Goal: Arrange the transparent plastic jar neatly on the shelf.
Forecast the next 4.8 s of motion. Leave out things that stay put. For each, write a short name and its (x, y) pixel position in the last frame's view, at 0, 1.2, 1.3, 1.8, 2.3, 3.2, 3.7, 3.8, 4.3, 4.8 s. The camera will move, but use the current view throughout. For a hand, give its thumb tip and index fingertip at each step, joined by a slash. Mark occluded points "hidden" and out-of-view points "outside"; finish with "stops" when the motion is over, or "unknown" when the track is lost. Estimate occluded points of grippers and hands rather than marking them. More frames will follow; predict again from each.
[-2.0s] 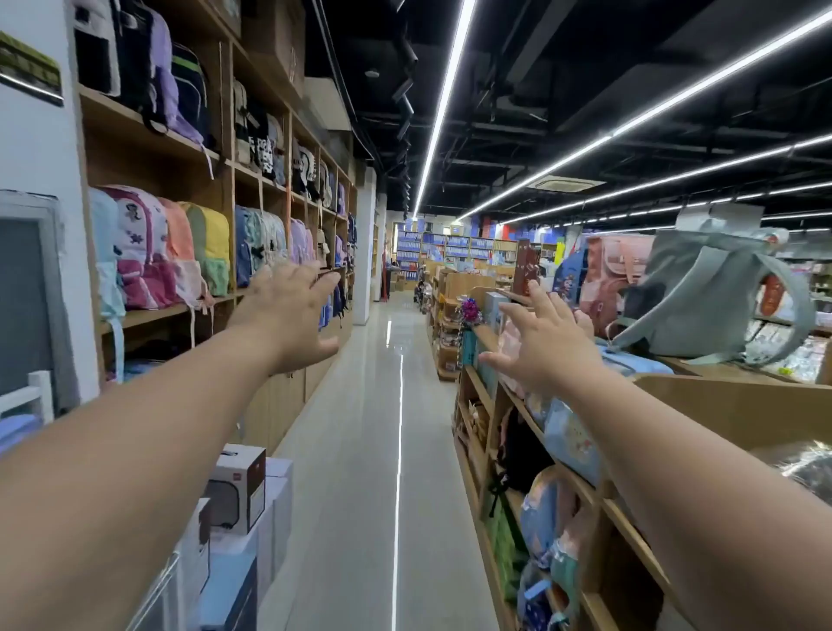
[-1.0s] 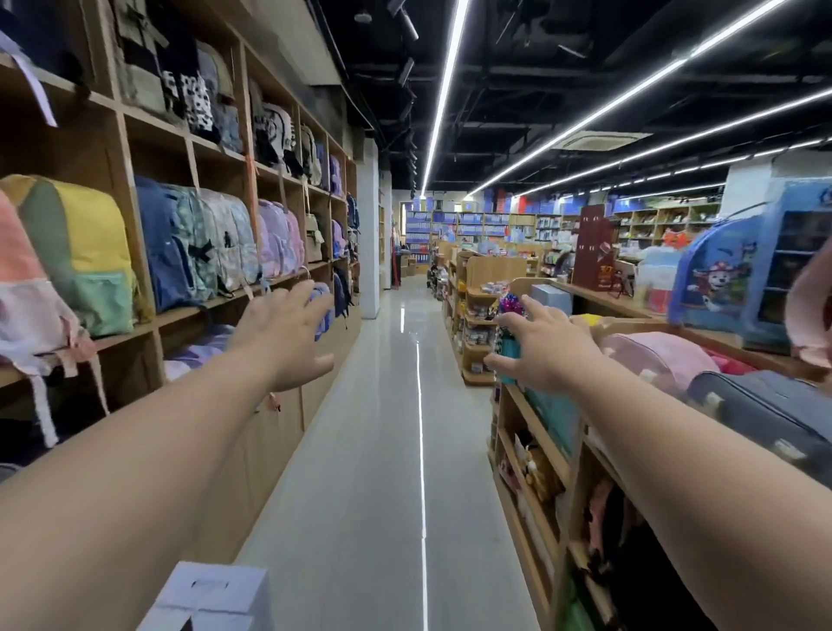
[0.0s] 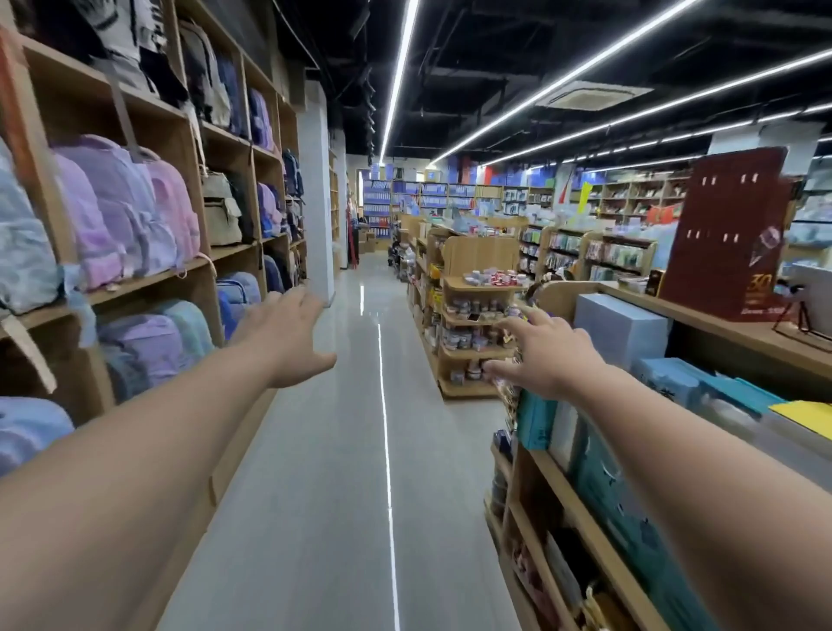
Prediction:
clear jar of silver clips: hidden hidden hidden hidden (464, 259) (465, 274) (450, 271) stops
clear jar of silver pins: hidden hidden hidden hidden (479, 262) (487, 266) (466, 260) (462, 263) (455, 271) (455, 274)
left hand: (341, 350)/(328, 295) (420, 260)/(416, 247) (423, 260)/(420, 248) (446, 260)/(442, 251) (466, 268)/(464, 263) (468, 277)/(465, 273) (454, 274)/(450, 270) (452, 274)/(450, 268) (450, 274)/(445, 271) (450, 271)/(442, 268)
right hand: (481, 361)/(496, 317) (451, 268)/(461, 262) (453, 266)/(462, 261) (468, 266)/(474, 262) (478, 270)/(484, 267) (484, 269)/(485, 269) (463, 262)/(466, 260) (459, 265)/(462, 262) (452, 273)/(455, 270) (466, 262)/(469, 261)

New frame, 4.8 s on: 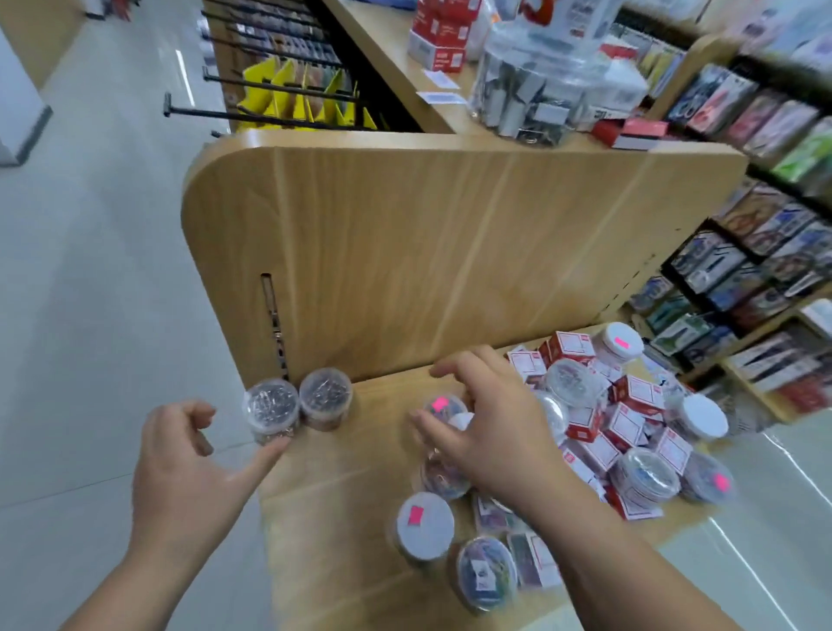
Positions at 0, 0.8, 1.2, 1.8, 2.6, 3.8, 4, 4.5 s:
clear jar of silver clips: (549, 416) (531, 417) (430, 380) (265, 388) stops
clear jar of silver pins: (572, 385) (569, 382) (527, 354) (332, 375) (325, 375) stops
white-lidded jar with pink sticker: (425, 527) (425, 527) (425, 527) (425, 527) (425, 527) (396, 405) (387, 402) (377, 399)
white-lidded jar: (469, 441) (469, 441) (469, 441) (469, 441) (469, 441) (491, 398) (486, 386) (402, 378)
left hand: (289, 446)/(218, 418) (564, 443)/(539, 390) (460, 416)/(446, 363) (283, 418)/(256, 373) (286, 435)/(228, 363) (408, 438)/(391, 415) (403, 437)/(383, 422) (382, 460)/(398, 430)
right hand: (412, 413)/(434, 380) (564, 408)/(564, 365) (519, 386)/(539, 326) (317, 406)/(339, 360) (324, 430)/(339, 344) (495, 431)/(499, 383) (489, 418)/(495, 372) (405, 406)/(408, 363)

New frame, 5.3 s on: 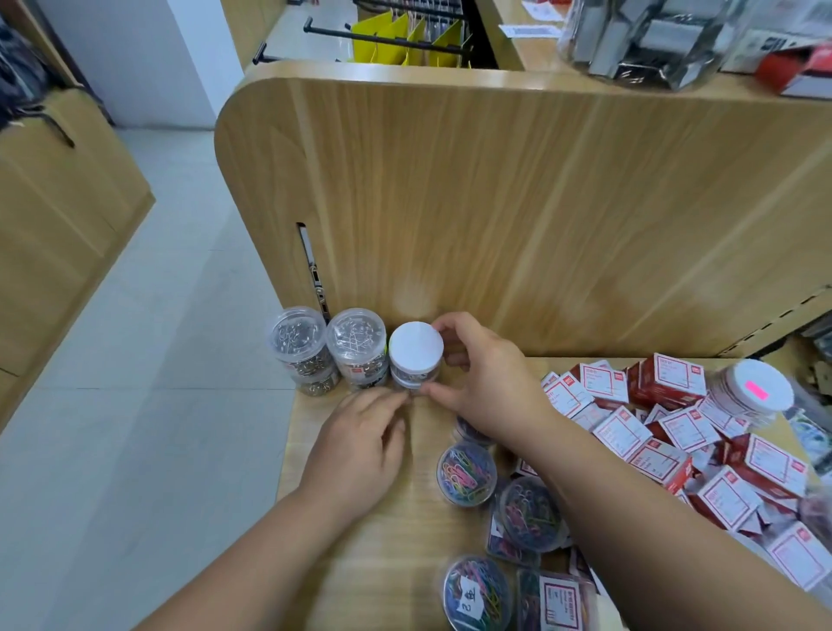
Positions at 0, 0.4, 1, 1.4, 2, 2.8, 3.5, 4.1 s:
white-lidded jar with pink sticker: (753, 392) (753, 392) (756, 393) (738, 389) (618, 390) (414, 340) (425, 344) (481, 351)
white-lidded jar: outside outside outside outside (784, 436) (501, 359) (474, 359) hidden
left hand: (398, 423)/(406, 402) (529, 450)/(525, 419) (776, 435)/(770, 378) (776, 420)/(777, 377) (672, 433)/(645, 381) (425, 373)/(407, 334) (448, 367)/(416, 340) (505, 386)/(463, 364)
right hand: (421, 392)/(432, 334) (587, 404)/(610, 373) outside outside (769, 476)/(796, 420) (478, 388)/(517, 355) (458, 380)/(491, 362) (490, 348)/(500, 340)

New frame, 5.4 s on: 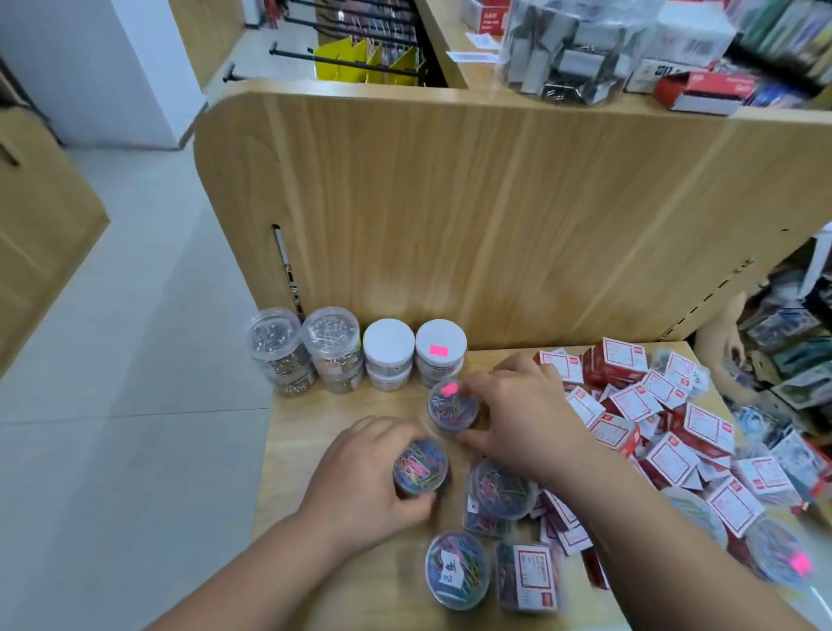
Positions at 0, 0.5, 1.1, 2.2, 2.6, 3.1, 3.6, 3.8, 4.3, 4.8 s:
clear jar of colored paper clips: (419, 466) (298, 451) (288, 412) (292, 419) (292, 419) (292, 419) (292, 419) (292, 419) (292, 419) hidden
clear clip jar with pink sticker: (452, 406) (386, 431) (345, 408) (347, 414) (347, 414) (347, 414) (347, 414) (347, 414) (347, 414) hidden
colored clip jar with white label: (456, 569) (456, 569) (456, 569) (446, 552) (314, 447) (277, 401) stops
clear jar of colored paper clips: (502, 488) hidden hidden (491, 473) (406, 418) (341, 396) stops
left hand: (431, 498)/(427, 440) (317, 479)/(295, 431) (310, 445)/(268, 413) (454, 595)/(451, 521) (336, 485)/(308, 431) (298, 431)/(260, 387) (306, 438)/(260, 383) (310, 436)/(247, 396) (616, 529)/(590, 467) (738, 571)/(710, 508)
right hand: (454, 427)/(454, 383) (380, 443)/(392, 409) (351, 426)/(369, 395) (498, 519)/(477, 436) (398, 455)/(410, 399) (326, 431)/(352, 391) (338, 439)/(357, 388) (358, 441)/(387, 387) (642, 476)/(666, 452) (798, 584)/(810, 554)

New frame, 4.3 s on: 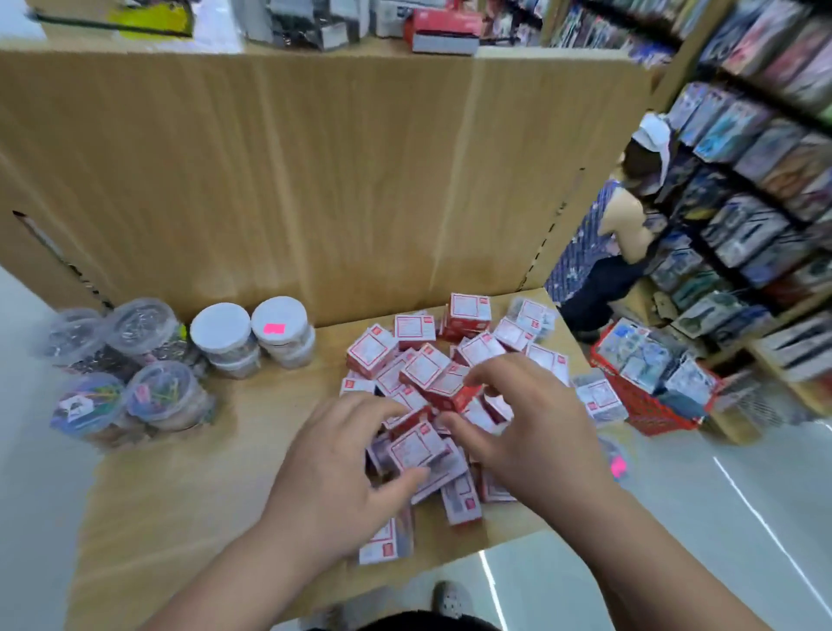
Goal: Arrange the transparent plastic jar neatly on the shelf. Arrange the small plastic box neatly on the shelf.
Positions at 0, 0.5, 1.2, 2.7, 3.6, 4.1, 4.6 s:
clear jar of colored paper clips: (516, 452) (503, 453) (359, 415) (250, 403) stops
colored clip jar with pink sticker: (611, 461) (593, 459) (533, 399) (246, 374) (232, 377) stops
left hand: (425, 470)/(406, 416) (550, 485)/(530, 434) (409, 438)/(370, 393) (128, 449)/(34, 415) (253, 436)/(208, 419) (495, 417)/(472, 374) (542, 298)/(555, 285)
right hand: (446, 416)/(469, 389) (605, 486)/(616, 458) (541, 443)/(551, 393) (244, 422)/(256, 371) (324, 403)/(348, 371) (574, 386)/(583, 372) (605, 415)/(588, 371)

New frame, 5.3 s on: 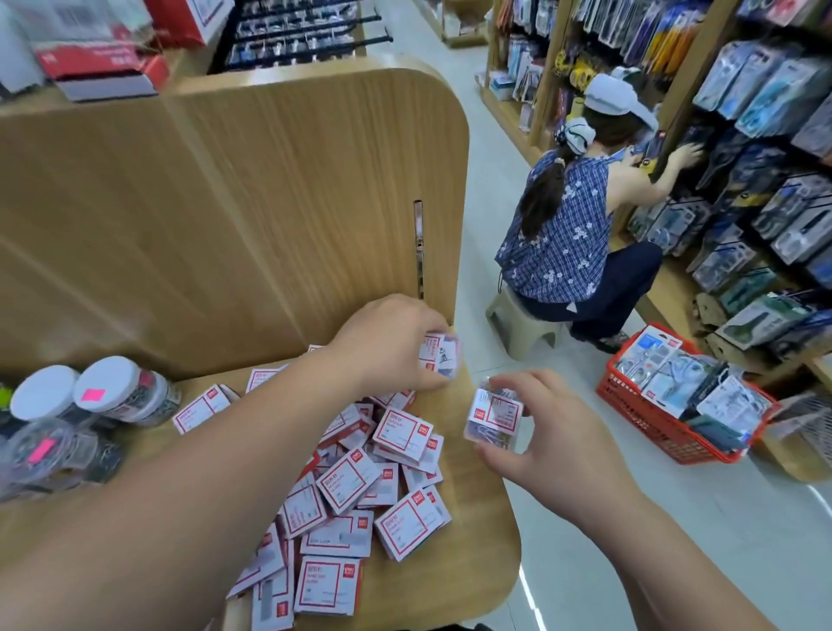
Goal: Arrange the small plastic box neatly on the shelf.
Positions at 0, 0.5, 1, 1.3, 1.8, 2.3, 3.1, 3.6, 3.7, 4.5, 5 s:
small plastic box of clips: (438, 354) (180, 459) outside outside outside outside outside stops
small plastic box of clips: (494, 418) (254, 465) outside outside outside outside outside stops
small plastic box of colored clips: (134, 556) (134, 556) (134, 556) (134, 556) (134, 556) (134, 556) (134, 556) (139, 558) (141, 557) (86, 621) outside
small plastic box of colored clips: outside outside outside outside outside outside outside outside outside outside (52, 562)
left hand: (451, 380)/(440, 345) (198, 487)/(181, 431) outside outside outside outside outside (114, 603)/(142, 533) (119, 610)/(138, 539) outside/(79, 596) outside
right hand: (477, 449)/(485, 390) (281, 503)/(277, 414) outside outside outside/(33, 552) (11, 567)/(21, 541) (45, 569)/(89, 541) outside outside outside (2, 616)/(11, 558)

